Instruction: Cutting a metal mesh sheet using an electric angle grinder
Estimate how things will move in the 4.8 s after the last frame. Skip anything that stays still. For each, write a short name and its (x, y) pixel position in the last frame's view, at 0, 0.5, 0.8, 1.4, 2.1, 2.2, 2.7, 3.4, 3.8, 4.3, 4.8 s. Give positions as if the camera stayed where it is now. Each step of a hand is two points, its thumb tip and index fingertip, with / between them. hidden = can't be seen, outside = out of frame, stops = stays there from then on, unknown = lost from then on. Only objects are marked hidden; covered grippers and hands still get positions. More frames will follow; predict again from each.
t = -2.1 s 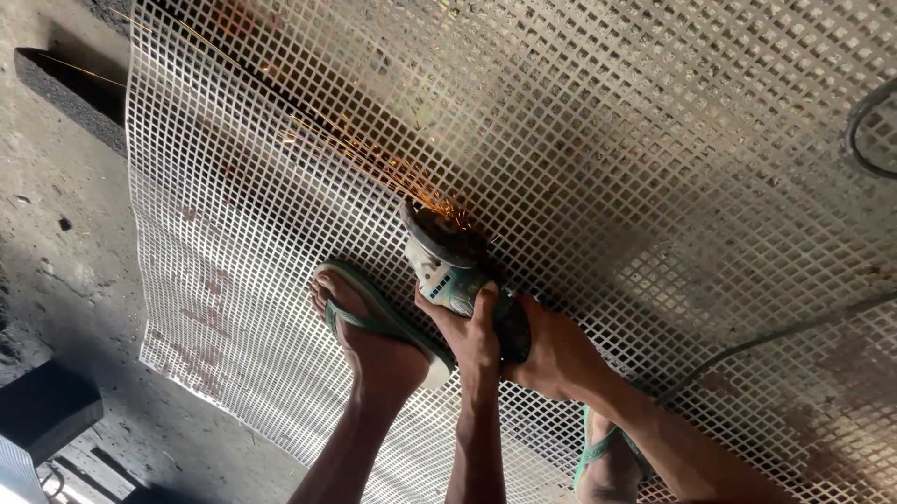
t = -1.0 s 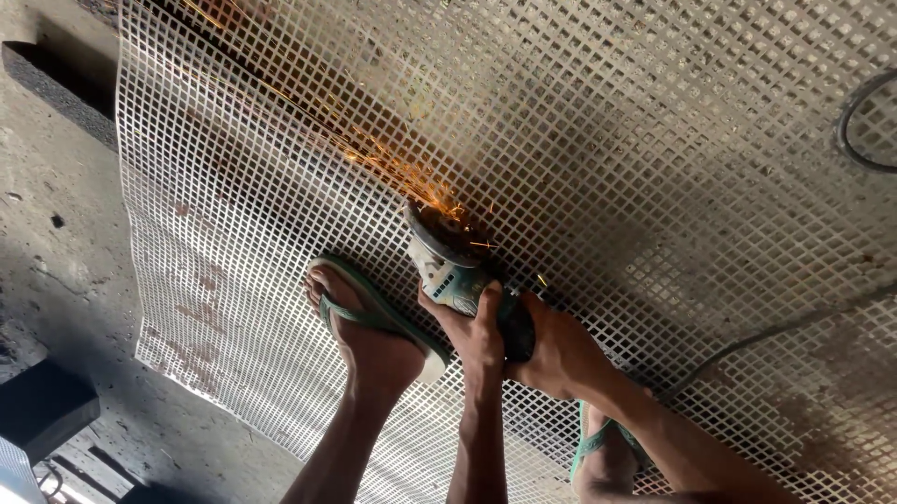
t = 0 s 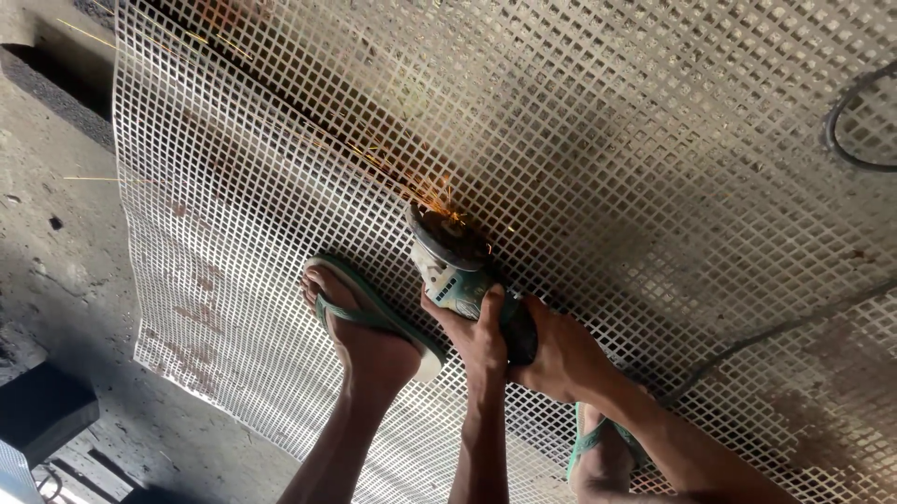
teal corded angle grinder: (467, 283) (471, 289) (467, 282) (439, 279) (550, 260) (574, 261) (707, 274) outside outside outside outside
left hand: (508, 288)/(433, 277) (500, 299)/(436, 281) (473, 287)/(415, 273) (475, 280)/(406, 273) (469, 361)/(388, 341) (584, 311)/(514, 288) (793, 277)/(720, 242) outside outside outside outside
right hand: (500, 370)/(519, 318) (514, 367)/(523, 331) (504, 364)/(518, 318) (483, 356)/(491, 308) (573, 363)/(597, 290) (600, 374)/(630, 298) (776, 417)/(755, 330) outside outside outside outside

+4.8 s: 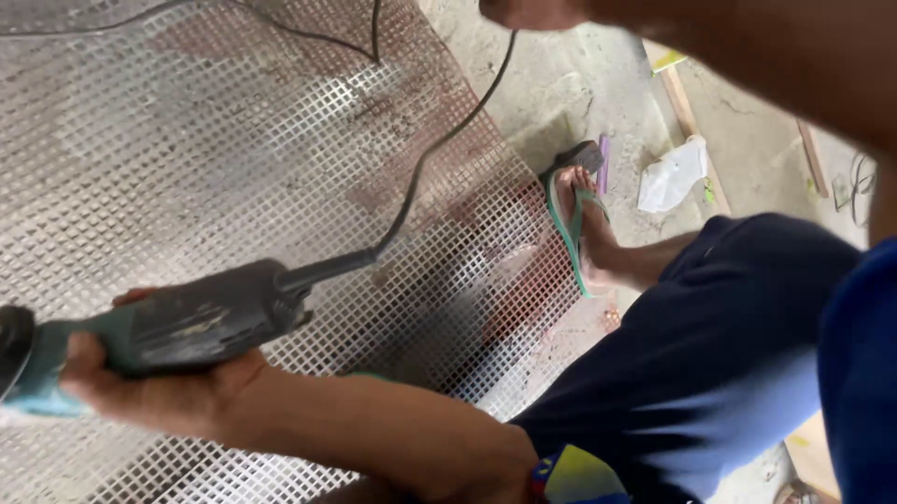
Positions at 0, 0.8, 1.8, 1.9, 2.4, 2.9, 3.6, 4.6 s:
teal corded angle grinder: (126, 340) (122, 430) (113, 457) (132, 463) (283, 467) (324, 465) (336, 447) outside
left hand: (115, 329)/(68, 305) (87, 415)/(92, 407) (148, 494)/(141, 490) (174, 480)/(162, 475) (281, 437)/(261, 437) (314, 451)/(310, 458) (316, 446)/(319, 466) outside
right hand: (134, 299)/(115, 307) outside (655, 437)/(657, 460) outside outside outside (430, 422)/(391, 390) (409, 433)/(355, 444)

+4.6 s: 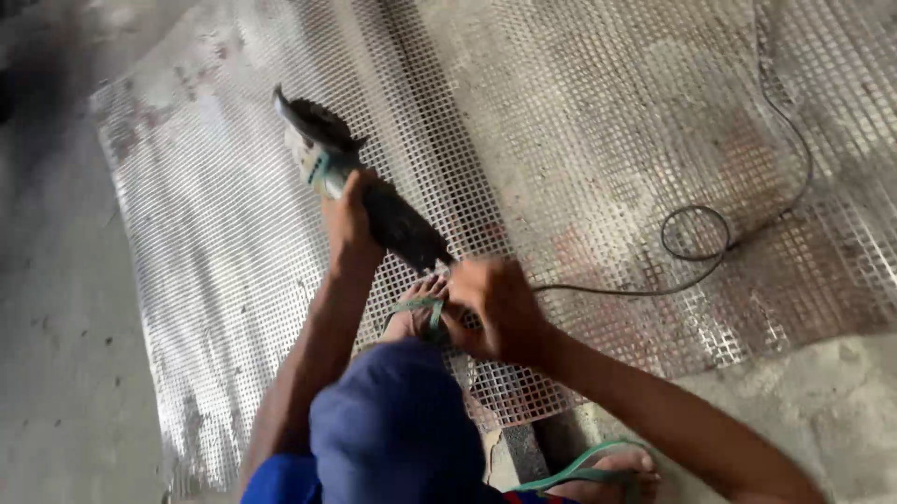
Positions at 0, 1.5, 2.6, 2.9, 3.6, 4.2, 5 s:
teal corded angle grinder: (353, 189) (223, 306) (394, 310) (401, 316) (447, 289) (447, 236) (450, 224)
large metal mesh sheet: (533, 161) (554, 95) (534, 157) (540, 162) (538, 153) (543, 163) (515, 171)
left hand: (374, 167)/(360, 170) (252, 268)/(242, 285) (432, 300)/(401, 292) (436, 309)/(406, 300) (483, 280)/(442, 271) (478, 235)/(447, 221) (472, 222)/(452, 214)
right hand: (446, 310)/(459, 274) (501, 356)/(486, 309) (627, 371)/(620, 328) (618, 371)/(612, 328) (594, 356)/(591, 316) (617, 382)/(614, 341) (567, 346)/(571, 333)

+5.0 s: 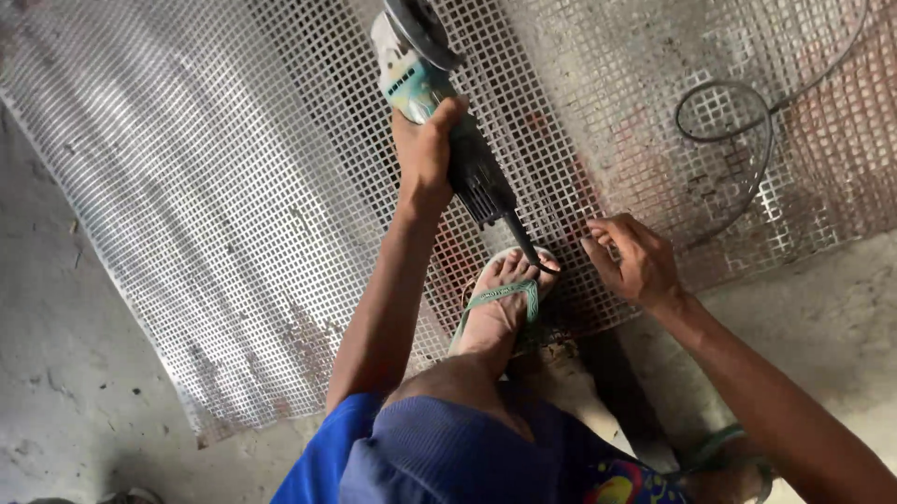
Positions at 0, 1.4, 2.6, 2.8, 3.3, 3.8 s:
teal corded angle grinder: (437, 105) outside outside outside outside outside
left hand: (466, 96)/(436, 92) outside outside outside outside outside
right hand: (590, 235)/(593, 220) (422, 94)/(443, 60) outside outside outside outside

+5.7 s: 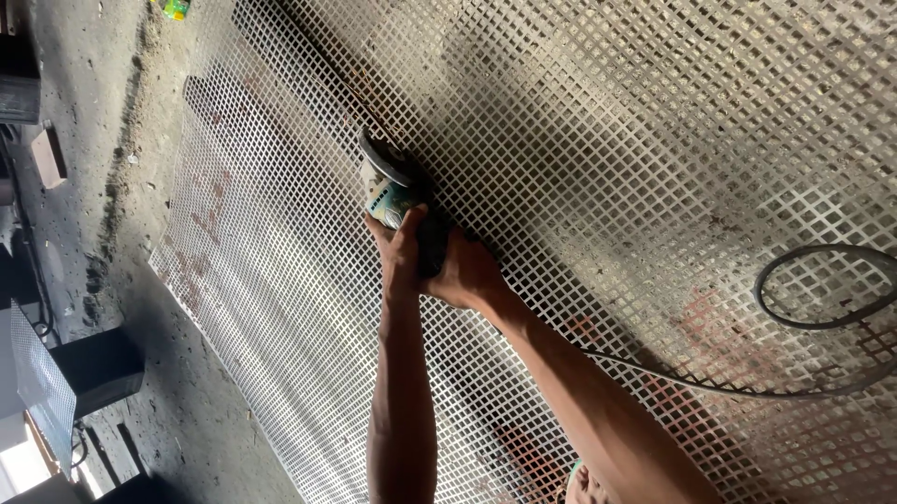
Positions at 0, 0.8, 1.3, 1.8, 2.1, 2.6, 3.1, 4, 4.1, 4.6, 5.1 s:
teal corded angle grinder: (402, 204) (402, 212) (409, 213) (402, 215) (399, 217) (404, 223) (407, 225) (410, 234) (411, 234) (414, 237) (418, 240)
left hand: (427, 209)/(382, 204) (430, 209)/(387, 206) (436, 215)/(394, 206) (428, 211)/(390, 209) (426, 212)/(384, 209) (430, 217)/(389, 215) (432, 221)/(394, 221) (440, 227)/(395, 226) (441, 229)/(396, 225) (444, 231)/(400, 228) (446, 237)/(401, 231)
right hand: (424, 266)/(435, 236) (425, 274)/(434, 244) (447, 230)/(434, 225) (457, 234)/(440, 224) (438, 242)/(427, 235) (448, 244)/(444, 244) (450, 247)/(451, 247) (454, 256)/(467, 260) (453, 257)/(466, 260) (469, 257)/(472, 260) (466, 262)/(478, 265)

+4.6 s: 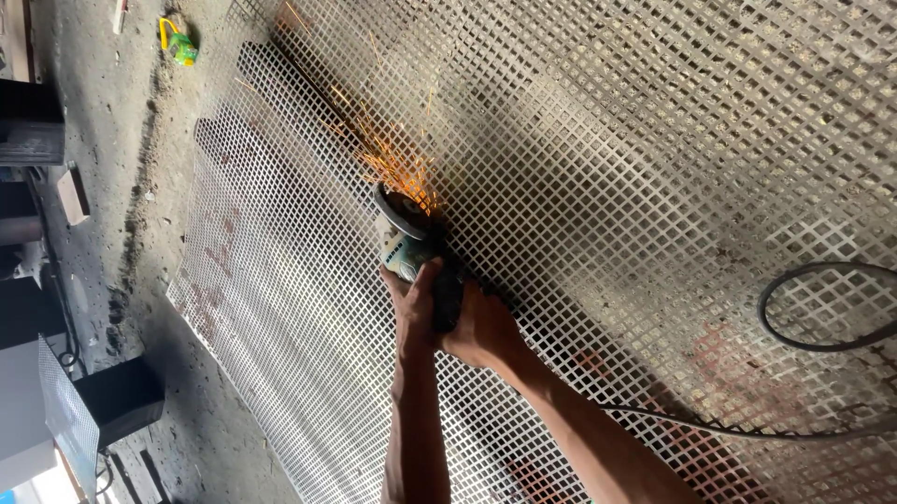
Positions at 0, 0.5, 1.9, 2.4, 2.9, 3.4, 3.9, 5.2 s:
teal corded angle grinder: (418, 259) (422, 261) (429, 272) (426, 275) (430, 275) (430, 276) (432, 280) (436, 290)
left hand: (447, 252)/(404, 250) (450, 257)/(406, 252) (455, 279)/(414, 272) (462, 272)/(415, 265) (463, 279)/(417, 271) (465, 277)/(421, 270) (466, 280)/(419, 271) (469, 285)/(423, 279)
right hand: (473, 275)/(476, 278) (471, 281)/(482, 283) (450, 347)/(472, 311) (452, 354)/(474, 310) (463, 358)/(474, 309) (464, 360)/(479, 309) (455, 361)/(482, 314) (469, 370)/(486, 340)

